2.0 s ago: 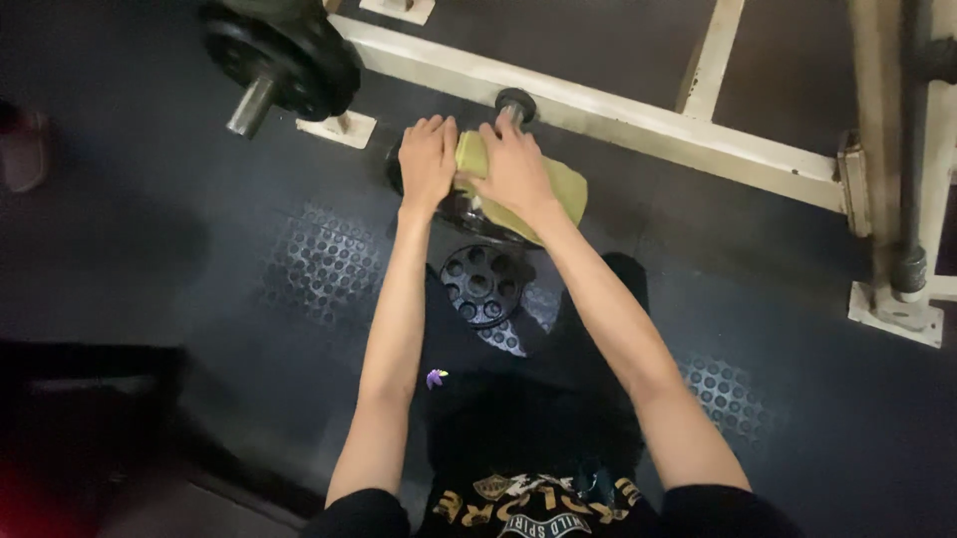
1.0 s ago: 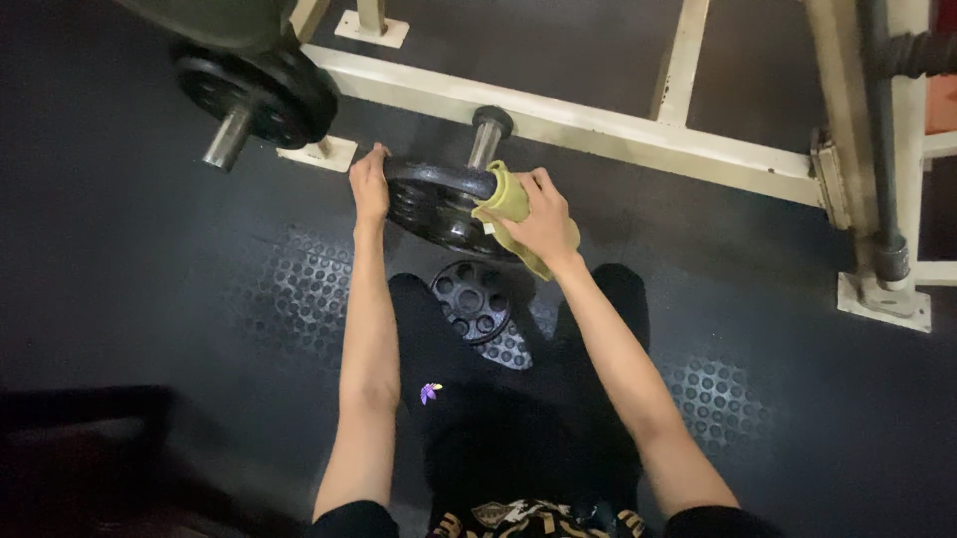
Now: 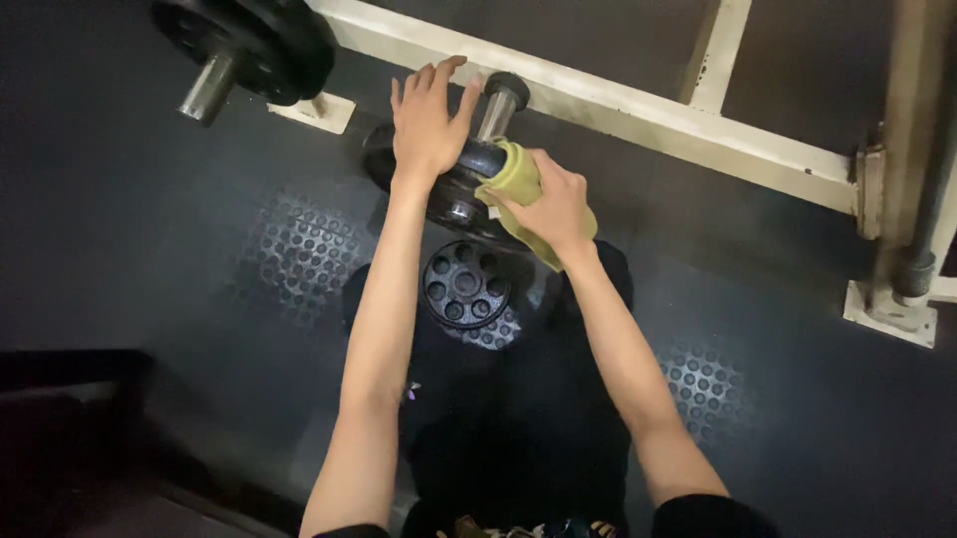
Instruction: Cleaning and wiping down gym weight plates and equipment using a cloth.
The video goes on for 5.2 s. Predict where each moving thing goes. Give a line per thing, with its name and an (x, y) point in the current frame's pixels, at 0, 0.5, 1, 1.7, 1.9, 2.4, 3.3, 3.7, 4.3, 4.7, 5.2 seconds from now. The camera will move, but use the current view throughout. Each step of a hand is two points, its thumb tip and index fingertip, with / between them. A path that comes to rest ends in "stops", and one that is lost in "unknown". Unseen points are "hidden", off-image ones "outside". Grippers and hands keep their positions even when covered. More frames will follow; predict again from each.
yellow-green cleaning cloth: (523, 194) (554, 233) (553, 236) (512, 179) (522, 189) (547, 216) (777, 169) (773, 153) (571, 106) (705, 141) (718, 121)
large black weight plate: (461, 190) (476, 197) (478, 190) (446, 188) (446, 189) (459, 189) (470, 167) stops
left hand: (479, 86)/(462, 61) (474, 96)/(460, 69) (410, 89)/(414, 69) (464, 61)/(455, 44) (469, 67)/(460, 45) (458, 81)/(458, 70) (387, 59)/(392, 61) (372, 91)/(381, 87) (450, 102)/(443, 102) (444, 89)/(440, 93) (442, 83)/(438, 86)
right hand: (490, 192)/(518, 155) (543, 229)/(565, 199) (543, 231)/(566, 203) (481, 189)/(500, 133) (491, 193)/(518, 149) (529, 214)/(554, 179) (837, 212)/(814, 174) (710, 163)/(728, 101) (518, 110)/(528, 60) (652, 162)/(678, 92) (667, 73)/(720, 34)

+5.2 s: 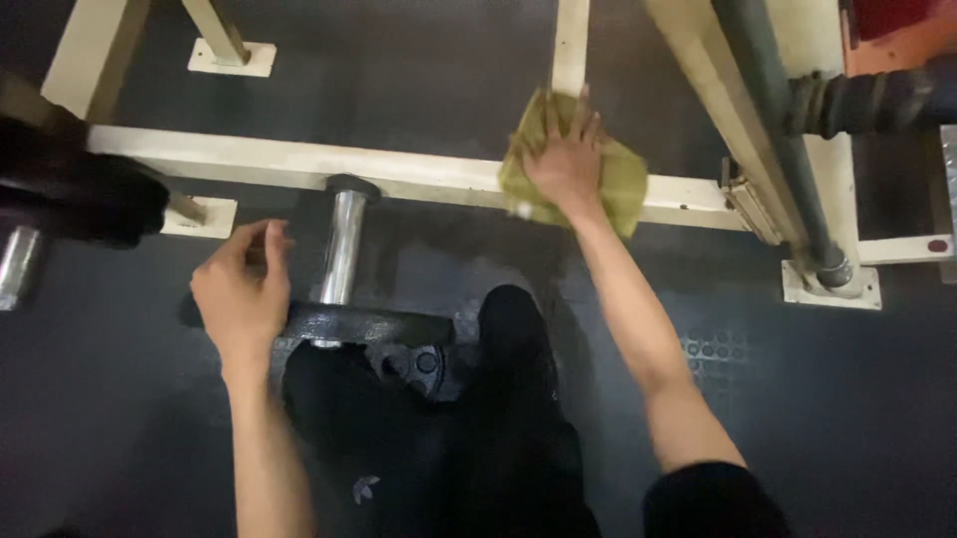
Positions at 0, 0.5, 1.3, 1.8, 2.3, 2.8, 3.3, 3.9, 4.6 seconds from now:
yellow-green cleaning cloth: (574, 167) (590, 190) (562, 152) (399, 265) (430, 280) (428, 276) (434, 272) (436, 269) (465, 276)
large black weight plate: (325, 324) (325, 324) (325, 324) (264, 314) (272, 330) (285, 324) (284, 321) (293, 316) (313, 306)
left hand: (275, 225)/(276, 224) (282, 234)/(283, 231) (289, 197)/(290, 203) (293, 166)/(288, 168) (321, 154)/(319, 166) (325, 156)/(326, 170) (331, 150)/(328, 166) (336, 151)/(333, 166) (329, 155)/(332, 165)
right hand: (514, 136)/(550, 92) (529, 199)/(548, 158) (551, 144)/(545, 135) (382, 286)/(398, 244) (416, 285)/(427, 249) (414, 287)/(426, 253) (420, 282)/(429, 247) (425, 280)/(434, 246) (450, 284)/(468, 251)

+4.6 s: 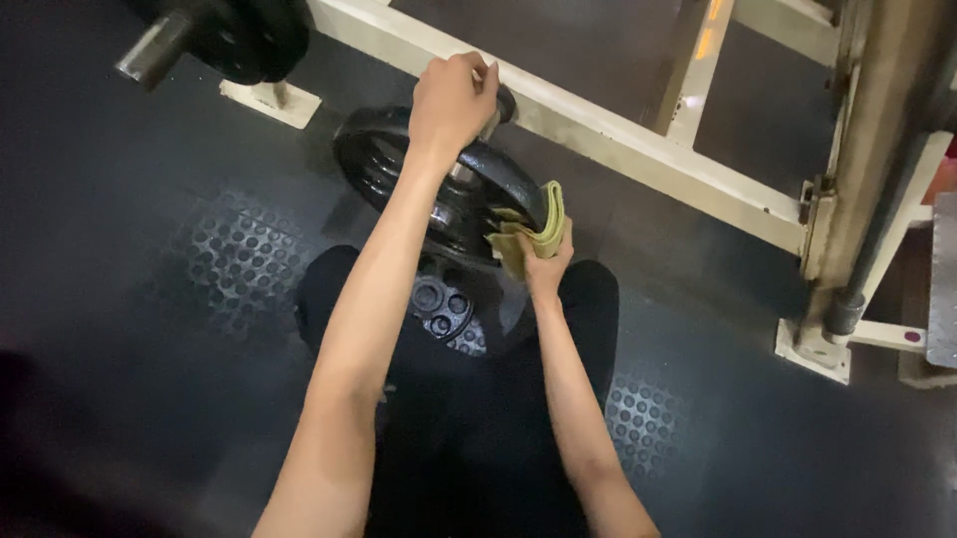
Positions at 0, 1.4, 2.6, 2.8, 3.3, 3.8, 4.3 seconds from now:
yellow-green cleaning cloth: (535, 232) (517, 215) (521, 235) (520, 240) (520, 258) (518, 250) (511, 238)
large black weight plate: (444, 187) (429, 186) (430, 182) (431, 184) (420, 203) (419, 196) (414, 192)
left hand: (491, 70)/(484, 82) (496, 105)/(473, 115) (319, 86)/(349, 91) (319, 91)/(347, 95) (363, 106)/(369, 128) (316, 90)/(329, 139) (309, 97)/(331, 134)
right hand: (519, 235)/(546, 211) (503, 227)/(523, 196) (503, 231)/(531, 211) (502, 233)/(533, 209) (499, 255)/(540, 210) (499, 251)/(532, 205) (492, 231)/(514, 204)

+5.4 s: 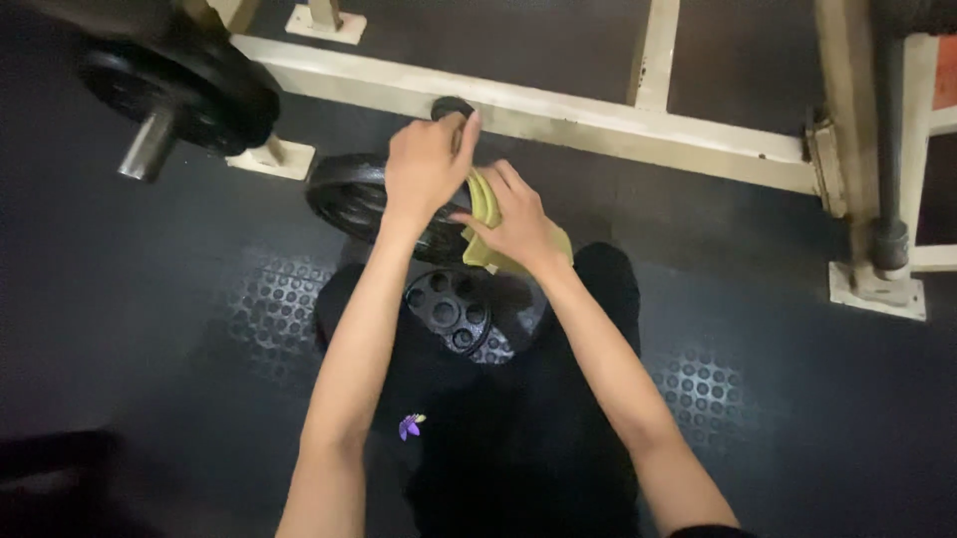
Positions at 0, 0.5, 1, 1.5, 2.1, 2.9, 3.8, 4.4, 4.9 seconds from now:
yellow-green cleaning cloth: (496, 227) (496, 225) (511, 238) (513, 239) (512, 246) (526, 265) (465, 260) (474, 252) (471, 221)
large black weight plate: (416, 209) (417, 218) (424, 217) (430, 221) (428, 215) (447, 221) (425, 212) (431, 205) (438, 166)
left hand: (479, 119)/(457, 150) (474, 120)/(462, 152) (480, 127)/(469, 156) (431, 119)/(438, 139) (351, 111)/(371, 133) (343, 129)/(350, 114) (440, 211)/(343, 188) (445, 211)/(369, 186) (455, 168)/(373, 139)
right hand: (453, 217)/(471, 175) (475, 232)/(480, 191) (501, 244)/(515, 208) (509, 246)/(523, 204) (508, 253)/(525, 220) (530, 259)/(564, 255) (477, 236)/(459, 240) (486, 223)/(470, 232) (495, 189)/(467, 202)

